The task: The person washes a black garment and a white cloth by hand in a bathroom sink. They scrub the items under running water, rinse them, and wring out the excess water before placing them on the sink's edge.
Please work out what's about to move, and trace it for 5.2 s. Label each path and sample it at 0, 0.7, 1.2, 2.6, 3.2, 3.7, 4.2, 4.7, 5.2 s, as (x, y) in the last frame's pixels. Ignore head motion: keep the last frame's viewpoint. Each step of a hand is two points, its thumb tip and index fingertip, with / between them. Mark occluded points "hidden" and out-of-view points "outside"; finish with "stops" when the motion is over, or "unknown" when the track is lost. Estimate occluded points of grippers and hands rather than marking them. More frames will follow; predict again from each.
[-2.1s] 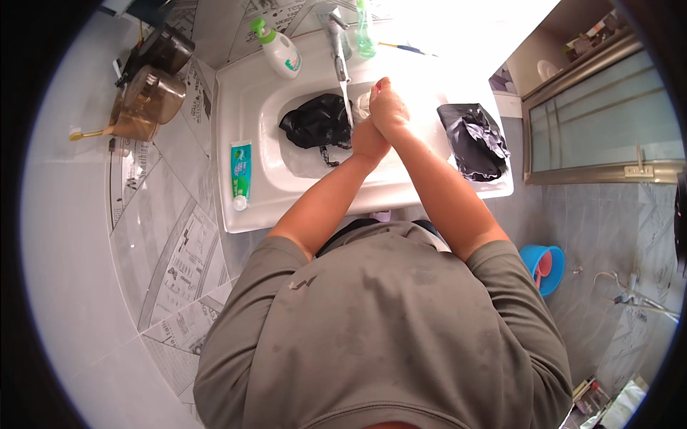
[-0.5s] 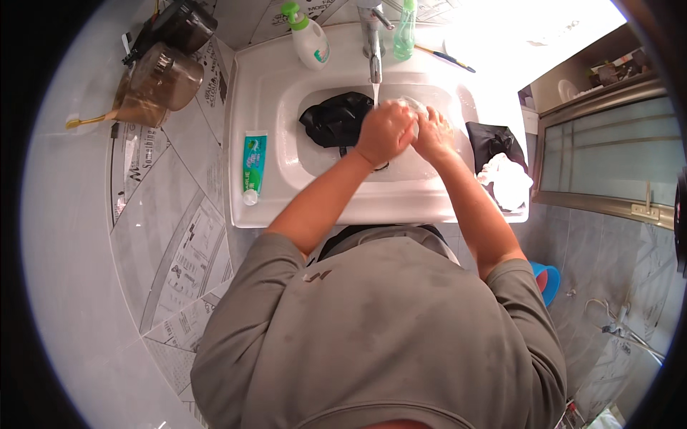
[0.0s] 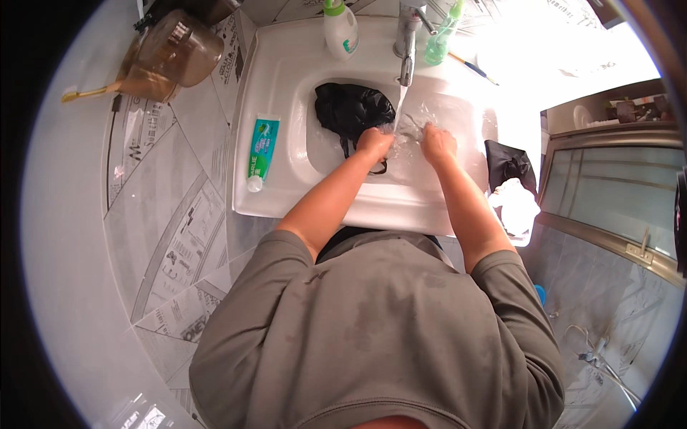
white cloth: (407, 131) (391, 139) (384, 141) (404, 145) (405, 143) (394, 144) (422, 136) (406, 137) (403, 143)
left hand: (394, 138)/(389, 142) (391, 116)/(403, 125) (356, 122)/(364, 133) (398, 125)/(409, 131) (395, 146)/(381, 136) (393, 125)/(404, 150) (418, 124)/(417, 130) (424, 160)/(432, 152) (407, 149)/(408, 162)
right hand: (420, 143)/(425, 134) (376, 139)/(387, 141) (419, 144)/(413, 121) (406, 132)/(413, 136) (411, 147)/(426, 143) (399, 162)/(403, 144) (445, 129)/(442, 130) (398, 133)/(385, 113) (387, 117)/(365, 112)

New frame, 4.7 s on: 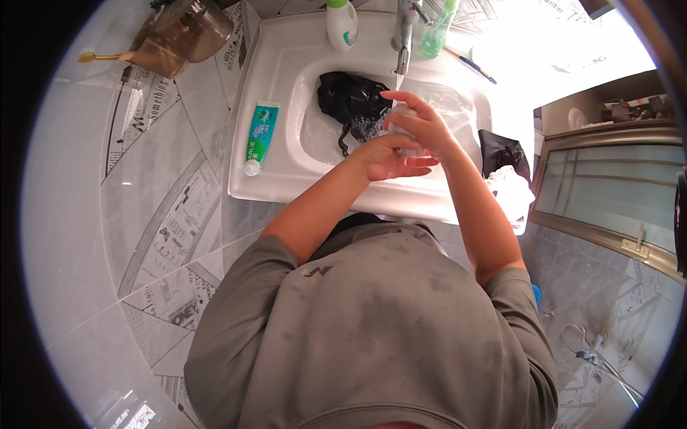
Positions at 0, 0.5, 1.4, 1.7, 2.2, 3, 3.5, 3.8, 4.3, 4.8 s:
white cloth: (403, 123) (400, 128) (379, 131) hidden hidden (513, 178) (518, 170) stops
black garment: (352, 101) (352, 101) (352, 101) (352, 101) (352, 101) (352, 101) (352, 101) (352, 101) (376, 118) (377, 122)
left hand: (420, 144)/(427, 137) (404, 132)/(404, 144) (402, 138)/(395, 140) (404, 140)/(400, 138) (433, 143)/(423, 129) (484, 182)/(485, 158) (455, 55)/(449, 22) (460, 65)/(448, 38) (381, 103)/(363, 81) (384, 117)/(374, 90)
right hand: (395, 118)/(382, 99) (385, 102)/(363, 98) (359, 98)/(362, 104) (379, 96)/(386, 99) (418, 104)/(423, 103) (529, 206)/(531, 206) (527, 186)/(539, 179) (469, 178)/(477, 169) (395, 114)/(406, 121) (388, 115)/(399, 117)

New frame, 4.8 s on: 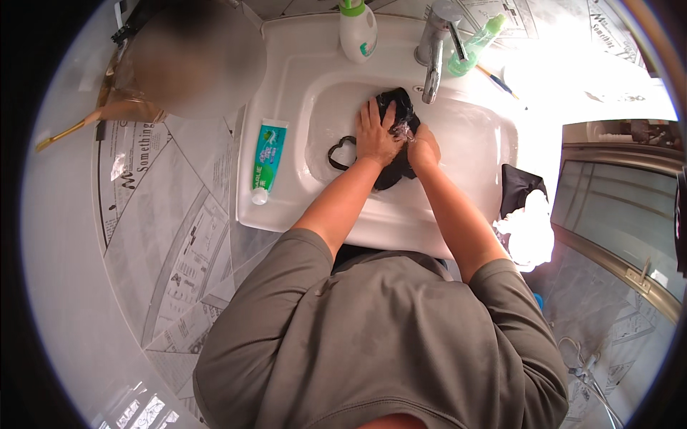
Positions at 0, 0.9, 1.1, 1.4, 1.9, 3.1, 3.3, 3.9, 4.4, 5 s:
black garment: (394, 135) (406, 144) (399, 148) (396, 159) (390, 138) (399, 142) (399, 155) (396, 145) (400, 148) (393, 142)
left hand: (403, 133)/(392, 102) (387, 113)/(397, 130) (389, 118)/(388, 119) (404, 137)/(400, 131) (362, 127)/(386, 144) (361, 118)/(354, 129) (380, 126)/(367, 132) (383, 118)/(373, 128) (353, 122)/(352, 132) (354, 111)/(360, 110)
right hand: (407, 130)/(418, 131) (436, 143)/(423, 132) (430, 152)/(418, 137) (423, 151)/(436, 122) (396, 131)/(391, 134) (437, 144)/(428, 144) (426, 154)/(425, 160) (416, 150)/(425, 146) (417, 148)/(411, 133) (428, 136)/(419, 128)

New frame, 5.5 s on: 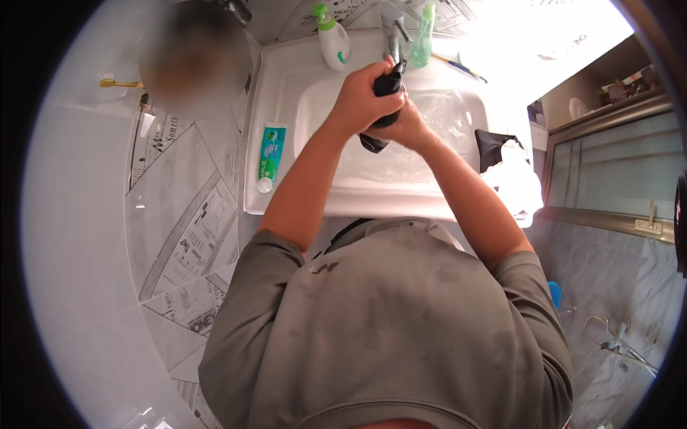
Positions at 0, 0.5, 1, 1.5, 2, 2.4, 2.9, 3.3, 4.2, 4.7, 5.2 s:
black garment: (386, 101) (391, 91) (394, 97) (399, 81) (397, 96) (398, 114) (394, 84) (400, 91) (397, 82) (387, 67) (345, 107)
left hand: (403, 96)/(392, 88) (394, 79)/(348, 50) (416, 38)/(410, 72) (393, 43)/(385, 49) (400, 4)/(399, 48) (408, 30)/(398, 69) (323, 91)/(388, 90) (405, 131)/(406, 134) (338, 104)/(408, 130) (403, 114)/(409, 112) (396, 128)/(388, 117)
right hand: (361, 131)/(374, 81) (379, 103)/(393, 80) (377, 97)/(379, 77) (372, 93)/(386, 83) (375, 64)/(382, 47) (377, 98)/(377, 71) (372, 95)/(378, 88) (376, 104)/(380, 98) (369, 84)/(380, 78) (362, 88)/(348, 76) (363, 116)/(361, 105)

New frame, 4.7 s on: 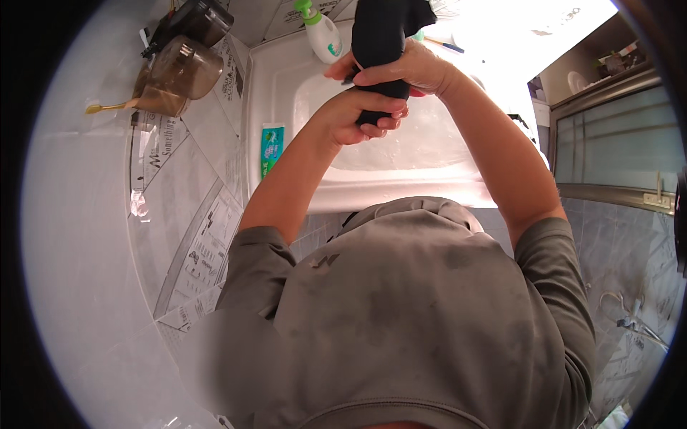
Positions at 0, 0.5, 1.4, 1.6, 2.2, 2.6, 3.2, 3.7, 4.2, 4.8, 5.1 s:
black garment: (380, 56) (342, 100) (377, 137) (491, 145) (527, 167) (540, 176) (542, 182) (544, 184) (541, 180) stops
left hand: (402, 103)/(409, 99) (397, 117)/(388, 105) (420, 168)/(411, 157) (408, 186)/(400, 170) (353, 131)/(336, 104) (347, 115)/(329, 94) (400, 108)/(379, 88) (431, 111)/(415, 91) (490, 127)/(483, 98) (435, 180)/(443, 166) (377, 152)/(377, 130)
right hand: (357, 80)/(341, 69) (362, 107)/(358, 97) (389, 149)/(393, 134) (475, 163)/(499, 131) (512, 181)/(535, 151) (516, 189)/(542, 166) (528, 184)/(547, 169) (521, 188)/(547, 170) (525, 183)/(543, 167) (519, 180)/(537, 166) (522, 178)/(538, 167)

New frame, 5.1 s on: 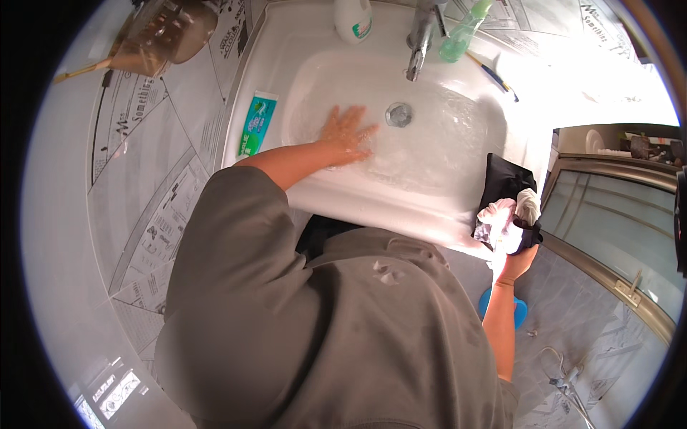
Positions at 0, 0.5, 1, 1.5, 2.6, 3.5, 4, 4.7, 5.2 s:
black garment: (527, 236) (525, 237) (524, 237) (522, 235) (525, 233) (521, 235) (524, 228) (519, 218) (506, 229)
left hand: (370, 151)/(378, 127) (423, 109)/(448, 103) (362, 107)/(378, 82) (396, 129)/(401, 118) (363, 185)/(361, 160) (410, 146)/(408, 114) (402, 143)/(402, 110) (355, 174)/(352, 157) (360, 177)/(350, 171)
right hand: (508, 230)/(528, 225) (509, 233)/(531, 228) (506, 232)/(531, 228) (505, 233)/(534, 229) (505, 231)/(534, 224) (506, 232)/(534, 226) (513, 244)/(544, 221) (513, 222)/(549, 201) (486, 223)/(502, 201)

